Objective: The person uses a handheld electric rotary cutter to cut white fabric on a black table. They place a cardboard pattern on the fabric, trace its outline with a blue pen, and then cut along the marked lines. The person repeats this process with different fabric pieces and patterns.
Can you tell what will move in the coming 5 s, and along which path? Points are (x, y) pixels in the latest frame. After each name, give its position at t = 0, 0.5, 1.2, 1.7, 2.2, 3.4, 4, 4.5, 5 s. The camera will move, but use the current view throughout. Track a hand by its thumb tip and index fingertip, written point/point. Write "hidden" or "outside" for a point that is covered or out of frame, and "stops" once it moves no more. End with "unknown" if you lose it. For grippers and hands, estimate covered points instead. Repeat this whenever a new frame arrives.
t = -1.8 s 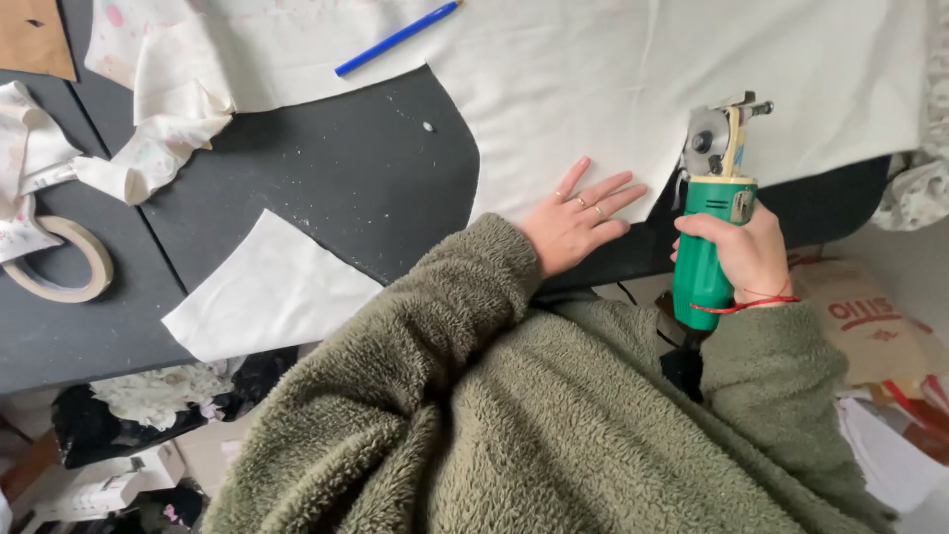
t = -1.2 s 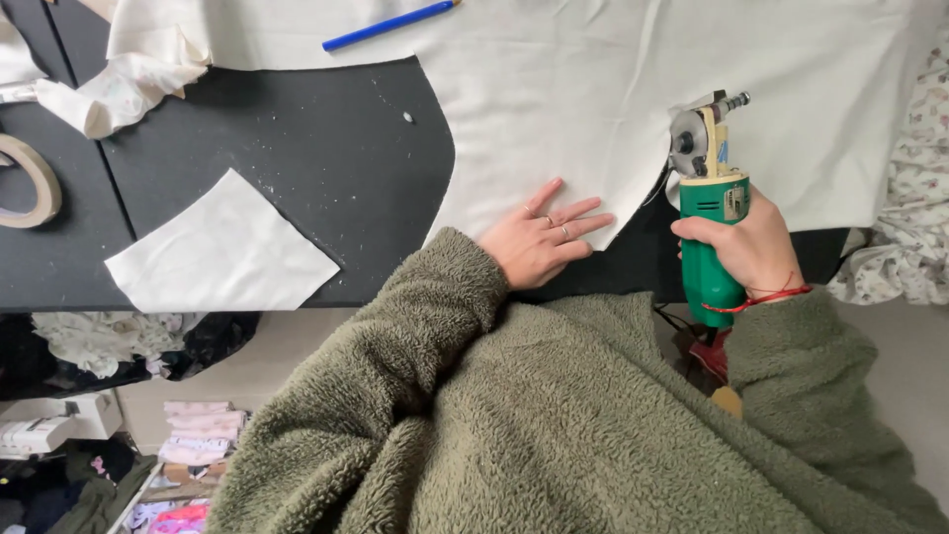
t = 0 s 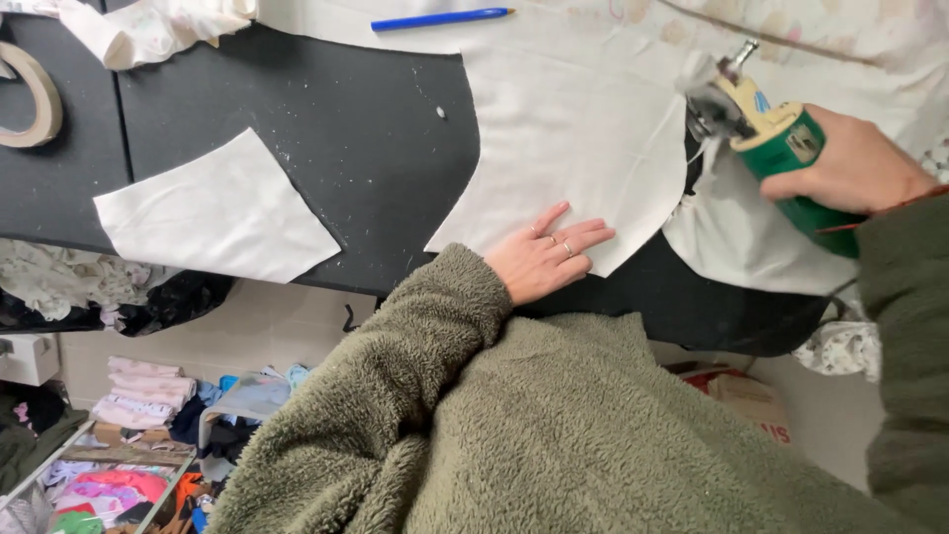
green electric rotary cutter: (778, 148) (774, 74) (683, 60) (657, 60) (780, 99) (689, 233) (659, 208) (619, 190) (564, 176)
left hand: (567, 266)/(564, 261) (563, 262)/(558, 256) (561, 259)/(555, 252) (587, 233)/(575, 216) (533, 106)/(526, 47) (567, 253)/(581, 217) (563, 251)/(582, 221) (559, 250)/(579, 223) (558, 252)/(575, 227)
right hand: (766, 181)/(779, 139) (802, 126)/(789, 50) (716, 114)/(699, 36) (687, 112)/(663, 33) (797, 154)/(799, 84) (697, 275)/(697, 220) (672, 253)/(666, 195) (633, 236)/(627, 175) (582, 222)/(576, 158)

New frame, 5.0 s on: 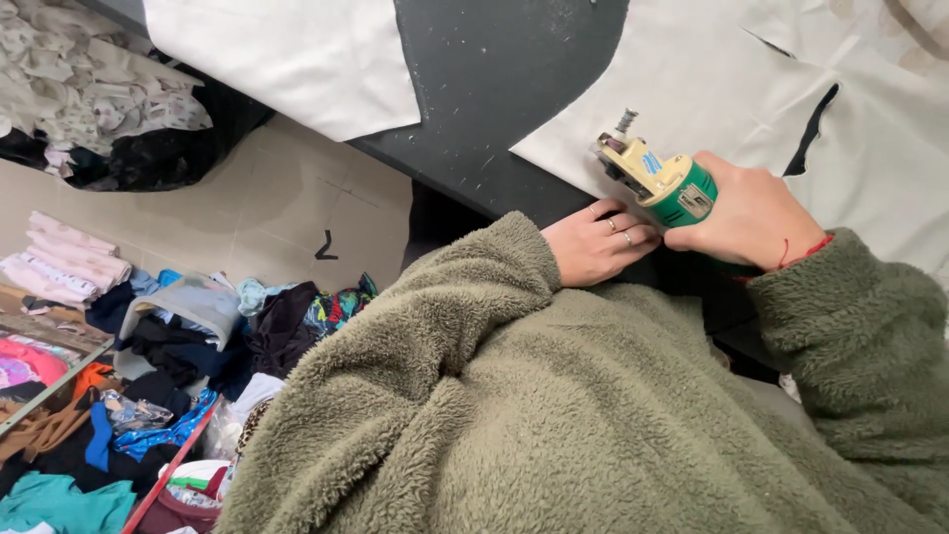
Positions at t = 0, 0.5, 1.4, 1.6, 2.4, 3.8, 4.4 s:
green electric rotary cutter: (672, 187) (667, 235) (569, 268) (580, 253) (633, 191) (837, 171) (832, 88)
angled white fabric scrap strip: hidden hidden hidden hidden (568, 186) outside outside
left hand: (626, 257)/(654, 241) (555, 235)/(589, 219) (515, 220)/(544, 208) (515, 223)/(540, 211) (520, 221)/(538, 216) (623, 233)/(638, 217) (610, 215)/(619, 212)
right hand: (671, 239)/(688, 174) (660, 282)/(683, 230) (538, 259)/(565, 251) (549, 243)/(570, 239) (600, 181)/(613, 186) (823, 226)/(877, 177) (843, 147)/(852, 80)

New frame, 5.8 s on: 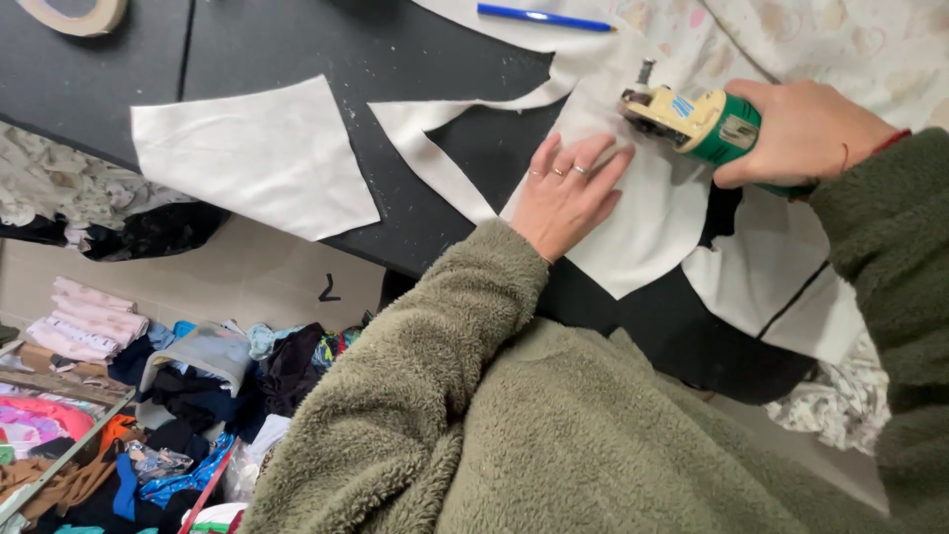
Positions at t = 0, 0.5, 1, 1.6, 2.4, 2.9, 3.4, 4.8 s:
green electric rotary cutter: (709, 125) (667, 104) (664, 101) (800, 339) (791, 301) (797, 274) (686, 261) (585, 154)
blue pen: (546, 18) (546, 18) (546, 18) (625, 37) outside stops
large white fabric with pastel print: (786, 59) (786, 59) (786, 59) (786, 59) (909, 101) (705, 15) stops
angled white fabric scrap strip: (412, 128) (412, 128) (412, 128) (412, 128) (535, 136) (496, 162) (338, 284) hidden
crumpled printed fabric scrap: outside outside outside outside outside outside outside (405, 58)
left hand: (614, 188)/(628, 147) (609, 183)/(627, 149) (575, 164)/(576, 131) (582, 74)/(589, 22) (712, 160)/(708, 128) (675, 198)/(669, 166) (265, 373)/(250, 370) (401, 99)/(383, 83)
right hand: (726, 182)/(730, 108) (679, 162)/(687, 86) (673, 158)/(680, 86) (747, 347)/(772, 314) (742, 310)/(753, 291) (742, 282)/(755, 257) (657, 278)/(666, 244) (590, 190)/(595, 134)

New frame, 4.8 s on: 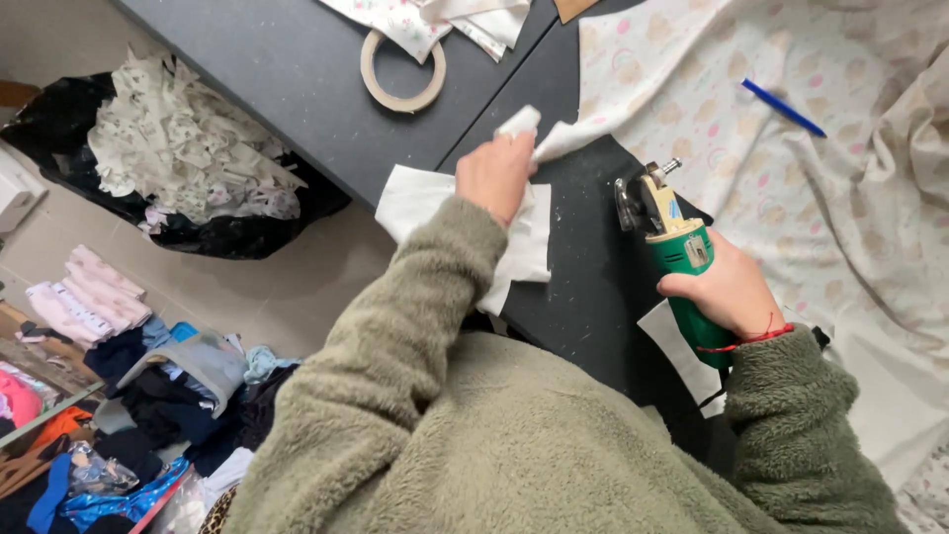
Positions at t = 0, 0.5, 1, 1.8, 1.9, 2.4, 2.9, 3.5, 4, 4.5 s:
green electric rotary cutter: (679, 249) (633, 192) (627, 220) (781, 509) (782, 512) (793, 506) (793, 506) hidden hidden hidden
blue pen: (783, 108) (783, 108) (783, 108) (783, 108) (783, 108) (783, 108) (783, 108) (783, 108) (777, 151) (772, 190)
tapered white fabric piece: (482, 237) (482, 237) (482, 237) (495, 270) (505, 277) (725, 361) (684, 333) (461, 171) (275, 36) (275, 36)
white fabric piece with curved edge: (682, 349) (682, 349) (682, 349) (682, 349) (682, 349) (682, 349) (676, 378) (437, 197) (306, 24) hidden
crumpled printed fabric scrap: (537, 136) (553, 181) (360, 272) hidden hidden hidden hidden hidden hidden hidden
left hand: (532, 162)/(524, 146) (536, 222)/(526, 209) (313, 263)/(310, 258) (442, 275)/(439, 260) (464, 271)/(462, 248) (726, 462)/(734, 423) (642, 318)/(623, 273) (418, 196)/(427, 156) outside outside
right hand: (666, 283)/(680, 242) (626, 234)/(640, 187) (619, 260)/(641, 216) (734, 494)/(790, 528) (732, 494)/(789, 532) (791, 468)/(789, 440) (712, 397)/(752, 378) (799, 203)/(832, 176) unknown

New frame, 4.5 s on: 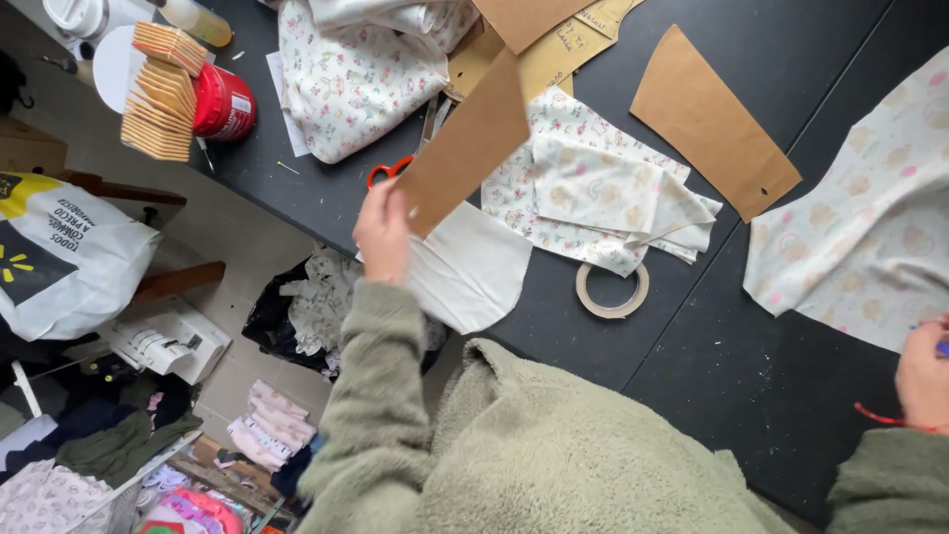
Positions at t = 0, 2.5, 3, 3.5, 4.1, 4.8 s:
blue pen: (942, 349) hidden hidden outside outside outside
large white fabric with pastel print: (867, 215) outside outside (864, 421) (903, 475) (849, 466)
short brown cardboard pattern: (464, 144) (388, 257) stops
left hand: (396, 193)/(397, 180) (919, 169)/outside (807, 491)/(819, 424) (660, 407)/(644, 385) (889, 334)/(892, 304) unknown

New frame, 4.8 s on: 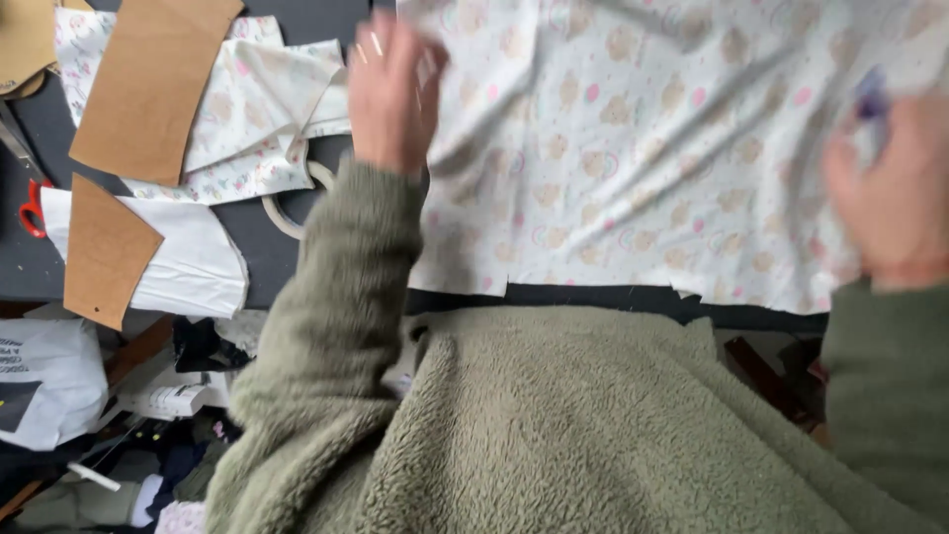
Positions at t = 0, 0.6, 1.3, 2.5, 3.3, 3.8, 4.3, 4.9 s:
blue pen: (870, 101) (740, 306) (857, 162) (689, 206) (683, 192) (691, 185) (684, 185) (674, 181)
large white fabric with pastel print: (652, 156) (638, 165) (639, 117) (522, 163) stops
long brown cardboard pattern: (148, 82) (148, 82) (148, 82) (347, 163) (526, 195) (533, 186) stops
right hand: (786, 170)/(794, 155) (738, 326)/(742, 311) (827, 185)/(838, 183) (620, 212)/(634, 180) (643, 189)/(652, 177) (648, 187)/(658, 176) (648, 190)/(659, 176) (641, 193)/(655, 174)

